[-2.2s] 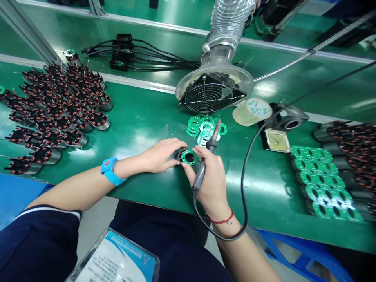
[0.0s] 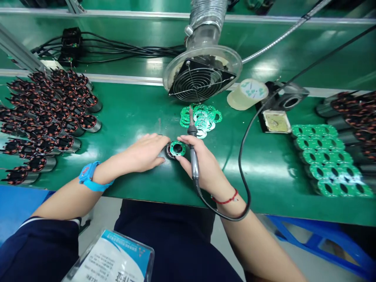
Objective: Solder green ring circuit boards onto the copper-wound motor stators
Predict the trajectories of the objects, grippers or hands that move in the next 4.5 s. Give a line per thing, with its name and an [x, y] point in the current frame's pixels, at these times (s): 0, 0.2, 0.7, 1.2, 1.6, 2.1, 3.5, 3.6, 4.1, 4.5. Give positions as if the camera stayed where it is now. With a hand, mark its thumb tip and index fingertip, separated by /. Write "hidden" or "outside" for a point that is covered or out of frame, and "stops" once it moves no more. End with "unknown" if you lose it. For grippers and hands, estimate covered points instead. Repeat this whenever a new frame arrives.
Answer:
soldering iron: [194, 157] [194, 152] [195, 164] [240, 167] [232, 171] [192, 157] [231, 172] [232, 174] [226, 176] [191, 161]
left hand: [163, 157]/[169, 147] [166, 145]/[167, 149] [174, 141]/[171, 145] [171, 138]/[167, 142] [172, 138]/[166, 141] [171, 138]/[166, 141] [165, 144]/[166, 146] stops
right hand: [178, 156]/[178, 138] [174, 154]/[181, 136] [180, 156]/[178, 142] [225, 157]/[208, 149] [215, 162]/[204, 153] [179, 156]/[179, 136] [206, 159]/[205, 152] [205, 163]/[202, 157] [202, 165]/[199, 158] [177, 157]/[177, 138]

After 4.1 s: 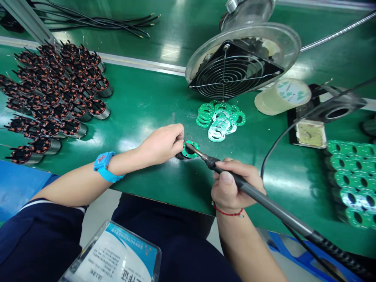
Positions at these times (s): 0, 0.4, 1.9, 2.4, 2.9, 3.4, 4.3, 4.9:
soldering iron: [250, 190] [206, 166] [227, 176] [257, 190] [255, 193] [213, 164] [211, 162] [209, 161]
left hand: [177, 142]/[178, 144] [178, 141]/[179, 144] [182, 140]/[179, 145] [181, 139]/[177, 146] [180, 138]/[177, 146] [179, 139]/[176, 144] [187, 157]/[198, 137] [188, 140]/[184, 141]
right hand: [220, 172]/[217, 164] [189, 158]/[194, 137] [206, 160]/[214, 144] [222, 172]/[217, 161] [218, 172]/[214, 162] [191, 156]/[204, 135] [189, 155]/[203, 137] [189, 154]/[199, 139]

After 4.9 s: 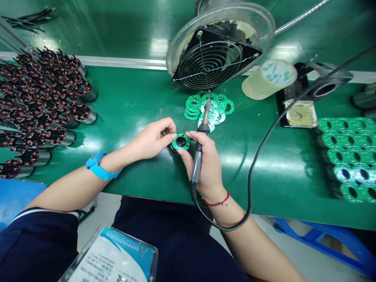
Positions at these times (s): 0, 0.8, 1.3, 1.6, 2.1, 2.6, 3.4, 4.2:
soldering iron: [199, 154] [248, 171] [247, 172] [240, 182] [216, 161] [201, 156] [201, 154] [261, 105]
copper-wound motor stator: [180, 143] [180, 143] [176, 144] [176, 144] [176, 145] [174, 145] [175, 140] [140, 41]
green ring circuit board: [182, 141] [182, 141] [178, 142] [178, 142] [177, 143] [176, 143] [181, 139] [142, 34]
left hand: [176, 136]/[173, 137] [174, 132]/[172, 137] [174, 132]/[172, 137] [174, 132]/[172, 137] [175, 131]/[172, 137] [167, 143]/[176, 141] [165, 150]/[180, 138] [150, 70]/[140, 56]
right hand: [178, 150]/[186, 134] [229, 158]/[214, 146] [226, 156]/[214, 147] [213, 165]/[208, 154] [198, 149]/[203, 131] [178, 152]/[192, 130] [179, 150]/[189, 133] [250, 98]/[251, 90]

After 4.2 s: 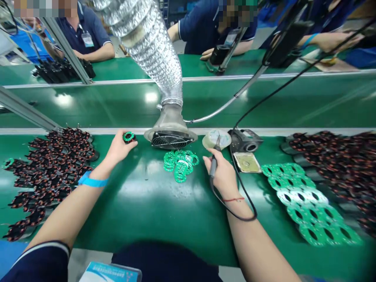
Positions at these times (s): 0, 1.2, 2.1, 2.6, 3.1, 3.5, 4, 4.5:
soldering iron: [214, 163] [222, 175] [174, 189] [216, 216] [213, 212] [211, 211] [211, 209] [208, 219]
copper-wound motor stator: [128, 139] [124, 131] stops
green ring circuit board: [129, 136] [122, 128] stops
copper-wound motor stator: hidden [139, 183] [148, 188] [157, 190] [157, 187] stops
left hand: [137, 141]/[131, 133] [140, 189]/[139, 185] [149, 196]/[155, 182] [160, 199]/[163, 183] [161, 196]/[162, 180] stops
right hand: [205, 159]/[206, 151] [209, 168]/[212, 154] [169, 186]/[167, 174] [195, 205]/[191, 197] [190, 201]/[187, 196] [192, 200]/[188, 195] [192, 199]/[188, 194] [186, 204]/[185, 199]

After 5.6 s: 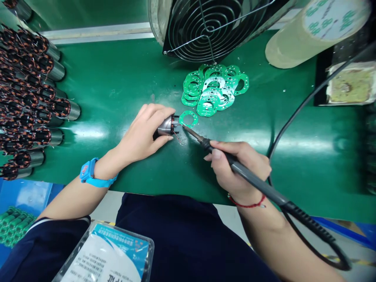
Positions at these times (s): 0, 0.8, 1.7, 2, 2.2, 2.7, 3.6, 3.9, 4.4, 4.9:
soldering iron: [247, 175] [249, 159] [252, 161] [215, 146] [207, 150] [220, 144] [201, 149] [211, 146] [213, 148] [192, 142]
copper-wound motor stator: [167, 125] [168, 127] [171, 143] [173, 139] [172, 139] [176, 139] [175, 138] [179, 137] [178, 134] [175, 132]
green ring circuit board: [189, 119] [189, 119] [206, 130] [188, 146] [188, 141] [200, 138] [182, 133] [183, 134] [181, 130] [179, 129]
left hand: [171, 136]/[178, 114] [168, 135]/[178, 115] [176, 161]/[179, 126] [174, 149]/[178, 130] [170, 148]/[177, 130] [158, 137]/[172, 133] [182, 146]/[188, 125] [183, 142]/[192, 126] [185, 138]/[192, 116] [168, 141]/[179, 116]
right hand: [210, 151]/[206, 147] [222, 143]/[230, 119] [211, 141]/[233, 125] [189, 136]/[196, 115] [175, 151]/[192, 126] [186, 146]/[199, 115] [186, 144]/[184, 120] [191, 142]/[204, 117] [192, 140]/[202, 124] [184, 142]/[172, 123]

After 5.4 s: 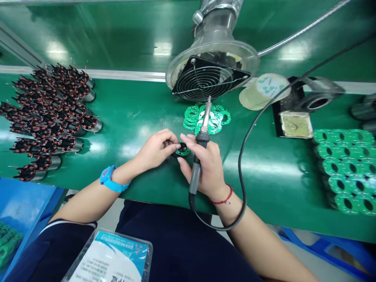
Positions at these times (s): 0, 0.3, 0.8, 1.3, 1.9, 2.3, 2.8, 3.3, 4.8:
soldering iron: [198, 159] [196, 164] [244, 175] [219, 165] [197, 157] [201, 156] [195, 168] hidden [199, 160]
left hand: [179, 145]/[177, 147] [177, 145]/[174, 146] [173, 144]/[172, 145] [172, 144]/[171, 147] [170, 147]/[168, 151] [167, 148]/[170, 152] [173, 146]/[172, 148] [168, 143]/[169, 147] [174, 146]/[172, 149]
right hand: [179, 158]/[178, 140] [184, 157]/[177, 145] [221, 165]/[207, 153] unknown

